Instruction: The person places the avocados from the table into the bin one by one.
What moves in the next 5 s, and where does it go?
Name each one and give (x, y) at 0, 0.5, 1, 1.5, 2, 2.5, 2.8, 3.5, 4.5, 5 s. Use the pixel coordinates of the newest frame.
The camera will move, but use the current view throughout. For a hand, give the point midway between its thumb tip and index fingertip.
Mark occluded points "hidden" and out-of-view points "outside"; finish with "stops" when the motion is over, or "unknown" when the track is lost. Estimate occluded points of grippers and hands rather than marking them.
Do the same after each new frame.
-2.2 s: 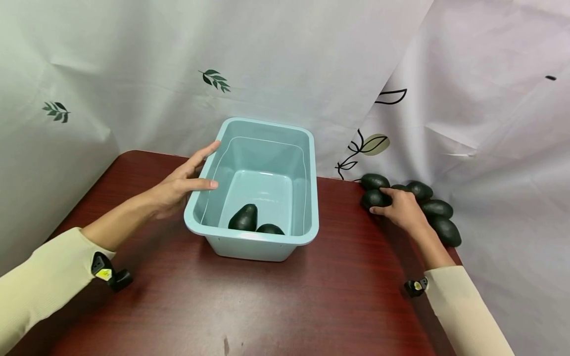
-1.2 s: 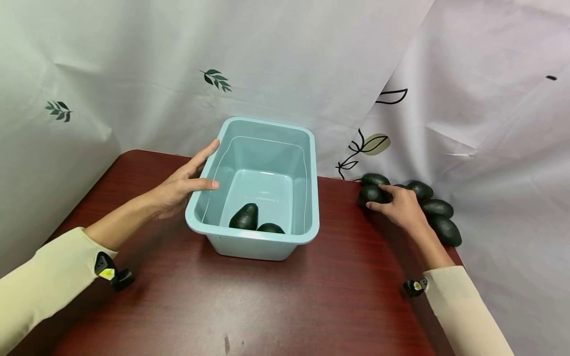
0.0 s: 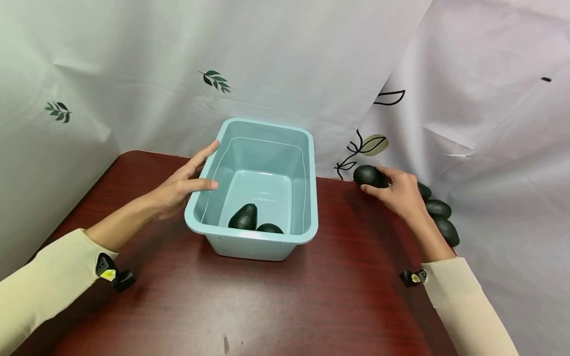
dark green avocado: (370, 177) (362, 169) (353, 166) (343, 161) (337, 159) (332, 154) (328, 151) (317, 150) (295, 159) (291, 162)
right hand: (368, 176) (361, 168) (353, 164) (343, 160) (335, 158) (330, 152) (326, 150) (315, 149) (292, 159) (288, 162)

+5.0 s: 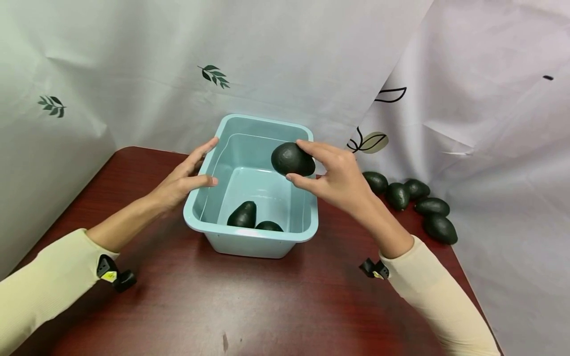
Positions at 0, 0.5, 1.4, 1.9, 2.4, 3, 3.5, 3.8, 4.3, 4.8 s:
dark green avocado: (292, 160) (284, 166) (257, 187) stops
right hand: (289, 160) (280, 167) (286, 175) (307, 170) (325, 165) (348, 161) (360, 161) (368, 165) (371, 170) (373, 176)

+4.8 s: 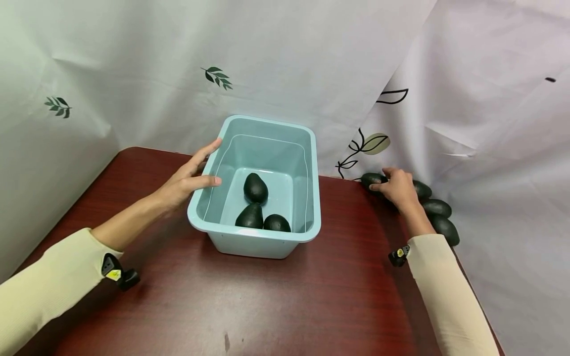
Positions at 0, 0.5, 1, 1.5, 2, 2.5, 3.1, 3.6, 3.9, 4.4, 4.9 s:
dark green avocado: (374, 182) (368, 182) (371, 182) (373, 179) (377, 173) (362, 168) (349, 160) (345, 150) (341, 145) (328, 139) (305, 149)
right hand: (375, 178) (368, 182) (369, 182) (373, 179) (377, 172) (362, 167) (349, 159) (345, 150) (342, 144) (329, 139) (306, 150)

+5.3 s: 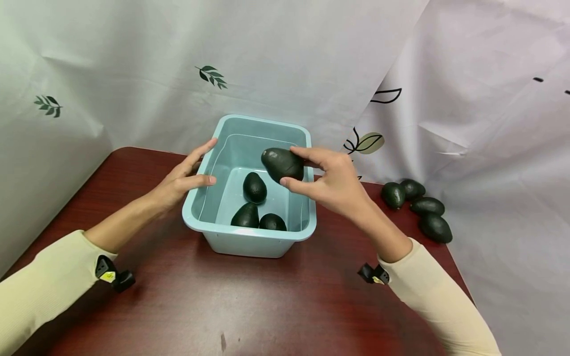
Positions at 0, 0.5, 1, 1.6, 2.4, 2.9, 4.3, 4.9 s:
dark green avocado: (282, 165) (269, 176) (256, 226) stops
right hand: (282, 165) (267, 178) (265, 180) (283, 174) (313, 163) (330, 162) (362, 161) (372, 167)

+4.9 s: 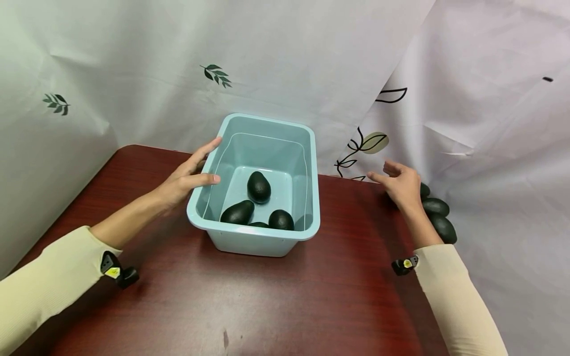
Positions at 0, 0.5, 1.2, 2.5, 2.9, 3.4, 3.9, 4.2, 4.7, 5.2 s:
dark green avocado: (392, 198) (392, 198) (395, 196) (379, 191) (378, 183) (368, 174) (358, 169) (353, 166) (345, 160) (338, 155)
right hand: (376, 167) (389, 172) (403, 184) (380, 187) (379, 181) (368, 173) (357, 168) (352, 165) (345, 158) (338, 153)

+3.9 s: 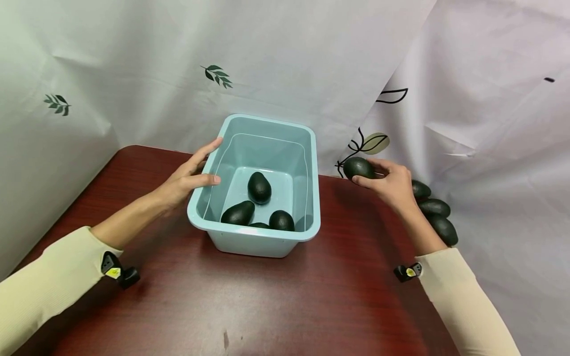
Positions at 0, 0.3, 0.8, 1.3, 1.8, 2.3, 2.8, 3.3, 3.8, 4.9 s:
dark green avocado: (359, 170) (354, 167) (346, 161) (339, 155) (333, 152) (322, 152) (309, 161) (291, 174) (256, 210) (256, 210)
right hand: (358, 169) (353, 165) (346, 159) (339, 153) (331, 149) (322, 150) (306, 159) (287, 173) (284, 181) (339, 170)

